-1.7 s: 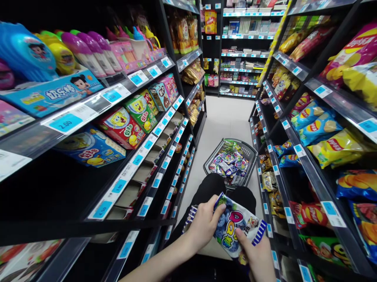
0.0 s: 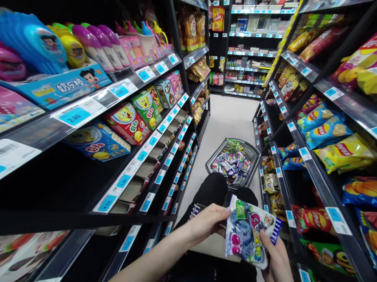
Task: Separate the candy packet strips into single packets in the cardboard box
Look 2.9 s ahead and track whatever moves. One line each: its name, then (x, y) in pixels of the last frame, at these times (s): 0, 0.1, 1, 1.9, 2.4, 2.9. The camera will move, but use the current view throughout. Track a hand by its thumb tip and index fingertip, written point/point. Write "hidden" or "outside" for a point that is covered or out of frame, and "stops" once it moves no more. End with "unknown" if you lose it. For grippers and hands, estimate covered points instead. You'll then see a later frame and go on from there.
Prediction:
blueberry gummy candy packet: (251, 233) (251, 233) (263, 242) (255, 236) (258, 235) (238, 178)
cardboard box with blue striped edge: (211, 241) (211, 241) (211, 241) (211, 241) (211, 241) (215, 233)
left hand: (235, 209)/(237, 227) (236, 209)/(238, 227) (260, 262)/(267, 236) (248, 224)/(248, 232) (233, 215)/(225, 233) (191, 229)/(189, 204)
right hand: (259, 225)/(255, 218) (261, 226)/(256, 217) (263, 230)/(258, 223) (255, 234)/(246, 233) (271, 232)/(268, 232) (242, 182)/(243, 178)

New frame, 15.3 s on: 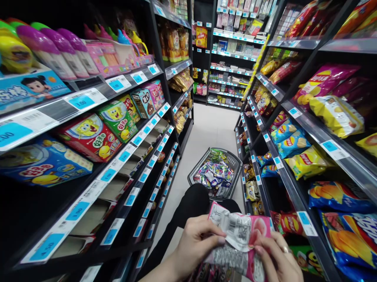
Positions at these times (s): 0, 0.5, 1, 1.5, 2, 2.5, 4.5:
cardboard box of pink candy packets: (203, 268) (203, 268) (203, 268) (187, 263) (190, 257) (196, 272) (196, 272)
pink peach gummy candy packet: (239, 241) (236, 252) (240, 233) (219, 181) hidden hidden hidden
pink peach gummy candy packet: hidden hidden hidden (218, 272) (219, 271) (232, 269) (223, 247)
left hand: (226, 239)/(227, 241) (219, 235)/(219, 234) (218, 226)/(218, 244) (200, 223)/(199, 237) (202, 235)/(205, 245) outside/(247, 259) (215, 255)/(216, 243)

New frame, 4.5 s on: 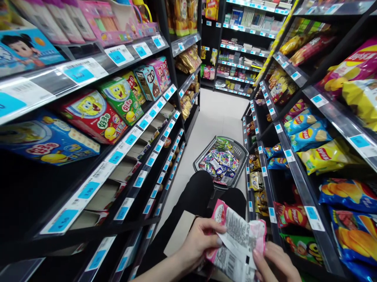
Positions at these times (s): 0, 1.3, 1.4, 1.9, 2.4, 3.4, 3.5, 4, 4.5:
pink peach gummy candy packet: (237, 241) (246, 236) (241, 230) (238, 235) (240, 234) (237, 249) (238, 252) (240, 225) (243, 201)
left hand: (225, 244)/(223, 231) (222, 224)/(224, 228) (220, 219)/(215, 235) (239, 253)/(241, 214) (229, 233)/(220, 191) (225, 223)/(223, 218) (223, 228)/(226, 226) (223, 222)/(214, 241) (228, 242)/(218, 236)

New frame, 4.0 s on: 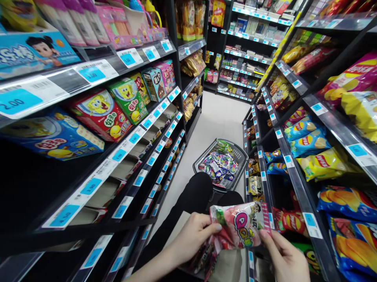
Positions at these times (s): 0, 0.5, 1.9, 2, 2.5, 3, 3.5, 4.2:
pink peach gummy candy packet: (240, 226) (245, 204) hidden hidden hidden hidden hidden hidden
pink peach gummy candy packet: hidden hidden (248, 218) (248, 218) (240, 236) (230, 205) (234, 226) (233, 232)
left hand: (223, 223)/(213, 243) (226, 245)/(216, 238) (238, 241)/(234, 205) (237, 241)/(234, 207) (228, 250)/(234, 228) (232, 220)/(230, 198) (220, 230)/(226, 195) (226, 220)/(224, 219)
right hand: (259, 232)/(257, 235) (258, 208)/(254, 213) unknown

